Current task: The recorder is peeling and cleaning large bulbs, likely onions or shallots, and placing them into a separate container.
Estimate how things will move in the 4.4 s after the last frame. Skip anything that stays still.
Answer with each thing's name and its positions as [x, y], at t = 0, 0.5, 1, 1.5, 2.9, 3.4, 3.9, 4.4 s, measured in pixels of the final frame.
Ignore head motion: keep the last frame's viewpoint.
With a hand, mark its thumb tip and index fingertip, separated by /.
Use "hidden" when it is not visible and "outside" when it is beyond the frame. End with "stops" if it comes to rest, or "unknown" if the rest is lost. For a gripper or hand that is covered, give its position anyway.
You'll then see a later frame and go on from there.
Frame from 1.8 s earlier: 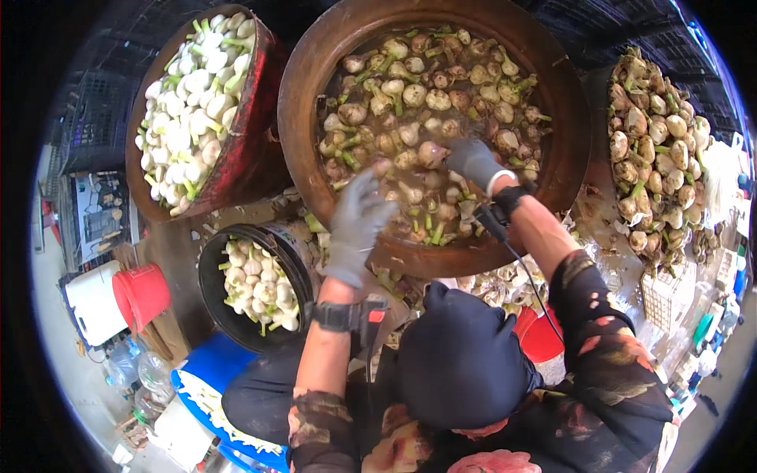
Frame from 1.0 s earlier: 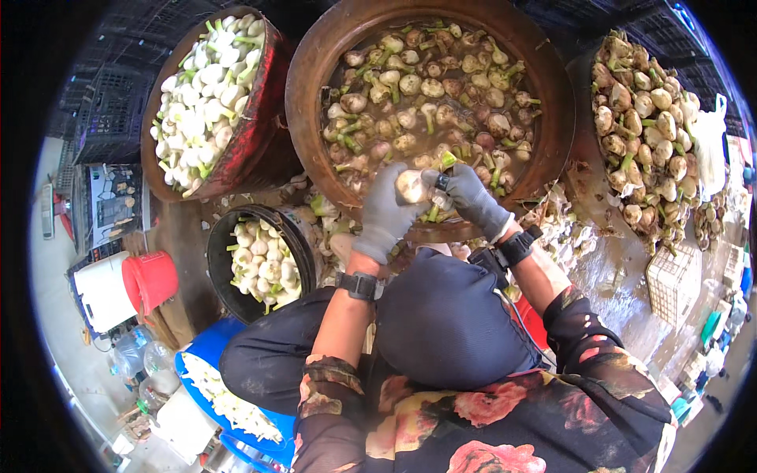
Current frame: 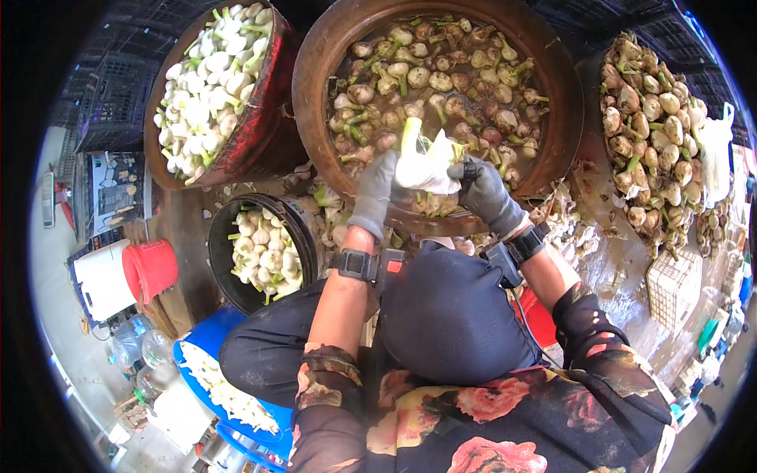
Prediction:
small black-handled knife: [466, 173] [527, 175] [558, 188] hidden [438, 180] [447, 181] [423, 178] [428, 177]
garlic bulb with green stem: [414, 168] [415, 185] hidden hidden hidden hidden hidden hidden
strip of garlic skin: hidden hidden hidden hidden hidden [433, 169] [428, 151] [429, 151]
left hand: [393, 148]/[404, 165] [398, 182]/[403, 162] [251, 119]/[276, 98] [309, 165]/[325, 150] [406, 166]/[413, 162] [384, 152]/[398, 153] [405, 160]/[407, 151] [398, 159]/[400, 143]
right hand: [453, 178]/[448, 174] [519, 171]/[512, 169] [559, 190]/[558, 174] [424, 172]/[428, 167] [430, 177]/[426, 164] [446, 183]/[435, 180] [412, 174]/[433, 161] [430, 168]/[437, 153]

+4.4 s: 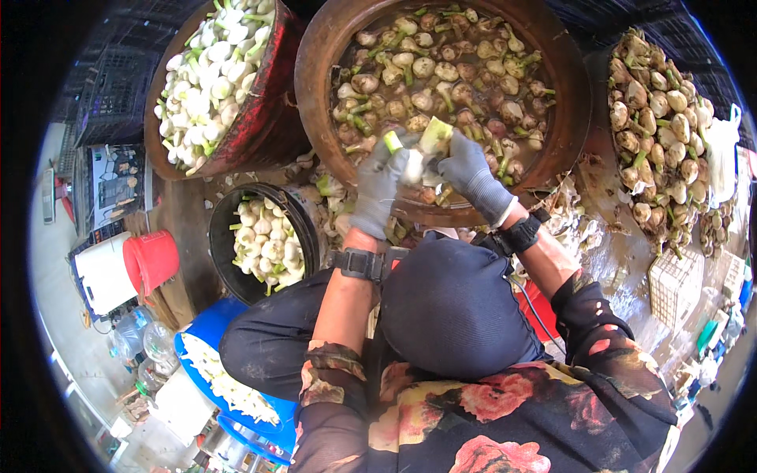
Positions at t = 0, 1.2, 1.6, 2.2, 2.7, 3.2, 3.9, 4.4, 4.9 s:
small black-handled knife: [434, 167] [430, 169] [434, 168] [446, 156] [574, 205] [454, 159] [467, 148] [444, 156] [441, 169]
garlic bulb with green stem: [409, 166] [410, 178] [404, 176] [375, 173] [246, 90] hidden hidden hidden hidden
garlic bulb with green stem: hidden hidden hidden hidden hidden hidden [424, 156] [416, 165] [406, 155]
strip of garlic skin: [435, 140] [431, 146] [435, 147] [450, 136] [586, 186] hidden hidden hidden hidden
left hand: [404, 147]/[406, 131] [404, 150]/[409, 146] [391, 147]/[399, 144] [364, 143]/[386, 150] [229, 119]/[251, 84] [334, 138]/[357, 129] [432, 178]/[415, 135] [430, 183]/[406, 148] [401, 152]/[410, 150]
right hand: [436, 157]/[443, 142] [419, 168]/[419, 162] [421, 177]/[419, 165] [441, 155]/[439, 155] [590, 200]/[572, 196] [465, 163]/[462, 157] [452, 150]/[451, 157] [434, 162]/[431, 161] [430, 161]/[425, 151]

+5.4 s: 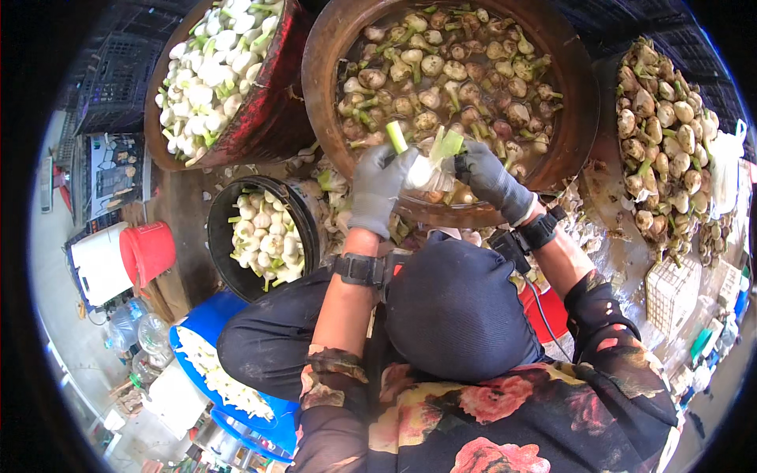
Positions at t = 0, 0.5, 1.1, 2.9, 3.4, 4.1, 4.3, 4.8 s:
small black-handled knife: [455, 160] [522, 177] [489, 147] [458, 163] [519, 169] [442, 151] [439, 150] [434, 149]
garlic bulb with green stem: [416, 169] [400, 165] hidden hidden hidden hidden hidden hidden
garlic bulb with green stem: hidden hidden hidden [417, 157] [415, 176] hidden hidden hidden
left hand: [408, 152]/[402, 151] [370, 155]/[383, 133] [269, 104]/[301, 85] [398, 142]/[407, 145] [395, 168]/[401, 156] [346, 176]/[350, 163] [375, 178]/[378, 166] [385, 174]/[387, 163]
right hand: [446, 171]/[439, 165] [509, 197]/[513, 183] [498, 151]/[497, 146] [447, 173]/[439, 161] [503, 183]/[504, 160] [448, 158]/[444, 149] [420, 167]/[428, 159] [417, 158]/[415, 150]

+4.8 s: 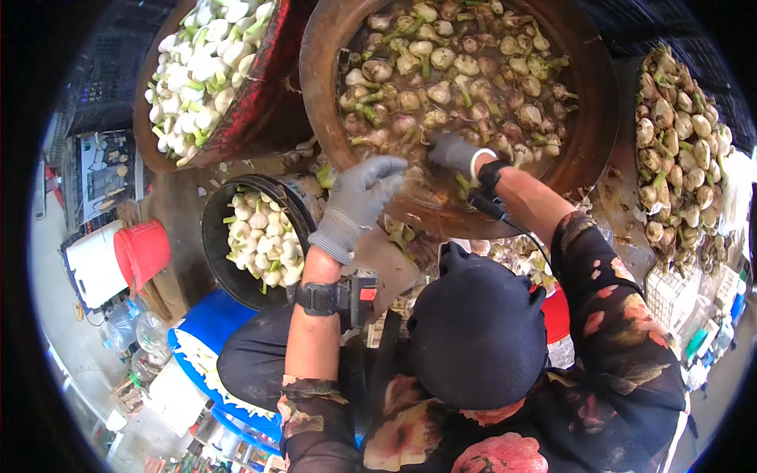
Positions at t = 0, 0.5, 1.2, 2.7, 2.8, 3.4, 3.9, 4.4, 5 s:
small black-handled knife: [450, 148] [445, 145] [453, 163] [453, 172] [453, 173] [473, 172] [532, 166] [468, 168] [464, 168]
garlic bulb with green stem: hidden hidden [426, 166] [427, 159] [426, 155] [435, 163] [445, 154] [426, 171] [425, 161]
strip of garlic skin: hidden hidden hidden hidden hidden [469, 158] [503, 158] [459, 130] [465, 132]
left hand: [401, 179]/[402, 166] [409, 187]/[395, 144] [453, 183]/[426, 148] [417, 139]/[432, 159] [425, 146]/[430, 154] [426, 149]/[421, 143] [416, 156]/[423, 146] [411, 151]/[411, 152] [392, 153]/[404, 149]
right hand: [430, 155]/[428, 146] [443, 141]/[446, 141] [441, 164]/[439, 163] [447, 170]/[449, 153] [443, 169]/[444, 151] [463, 169]/[455, 163] [510, 159]/[504, 153] [460, 160]/[458, 125] [454, 159]/[457, 142]

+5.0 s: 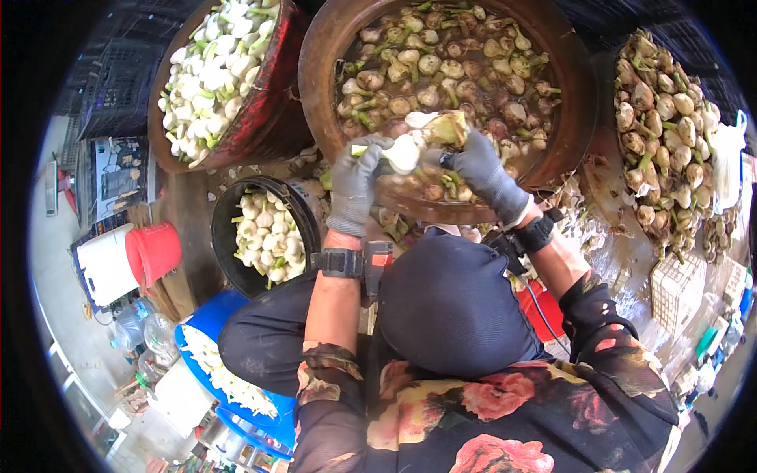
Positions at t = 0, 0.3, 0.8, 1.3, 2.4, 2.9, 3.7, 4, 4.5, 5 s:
small black-handled knife: [441, 158] [439, 153] [438, 147] [525, 199] hidden [426, 138] [440, 164] [439, 158] [476, 142] [563, 230]
garlic bulb with green stem: [403, 154] [412, 159] [384, 163] [383, 164] hidden hidden hidden hidden hidden hidden
strip of garlic skin: [440, 127] [439, 124] [432, 122] [513, 159] hidden hidden hidden hidden hidden hidden
left hand: [372, 147]/[383, 143] [388, 151]/[395, 149] [357, 158]/[380, 148] [354, 159]/[374, 149] [294, 143]/[318, 127] [421, 170]/[400, 134] [373, 142]/[399, 143] [365, 136]/[391, 142] [386, 148]/[387, 145] [267, 229]/[260, 225]
right hand: [430, 151]/[434, 136] [435, 148]/[439, 132] [422, 144]/[415, 131] [519, 186]/[511, 158] [420, 153]/[418, 152] [414, 129]/[421, 147] [430, 159]/[426, 150] [425, 164]/[422, 160] [454, 167]/[451, 156] [560, 236]/[562, 220]

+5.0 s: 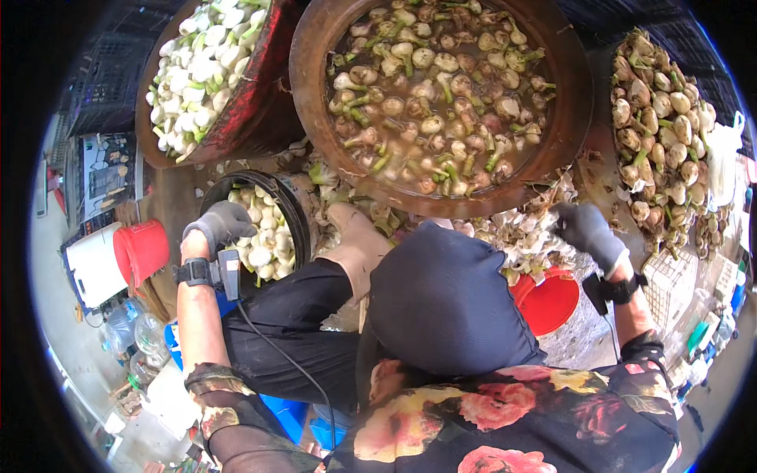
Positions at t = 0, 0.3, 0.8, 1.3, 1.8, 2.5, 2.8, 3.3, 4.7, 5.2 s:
small black-handled knife: [556, 225] [427, 132] [423, 139] [430, 139] [431, 153] [497, 156] [568, 219] [428, 148] [430, 160] [449, 151]
garlic bulb with green stem: hidden hidden [416, 151] [400, 146] [384, 149] [395, 153] [382, 148] hidden hidden hidden
left hand: [255, 226]/[247, 222] [290, 166]/[294, 157] [369, 158]/[358, 138] [418, 162]/[395, 127] [360, 134]/[389, 144] [373, 141]/[382, 141] [348, 144]/[364, 139] [220, 128]/[247, 101] [372, 151]/[397, 148] [368, 128]/[381, 142]
right hand: [553, 231]/[555, 215] [432, 138]/[425, 129] [417, 136]/[427, 133] [424, 144]/[415, 141] [415, 153]/[412, 147] [471, 164]/[471, 162] [547, 224]/[544, 214] [435, 147]/[424, 145] [422, 157]/[419, 153] [439, 156]/[428, 151]

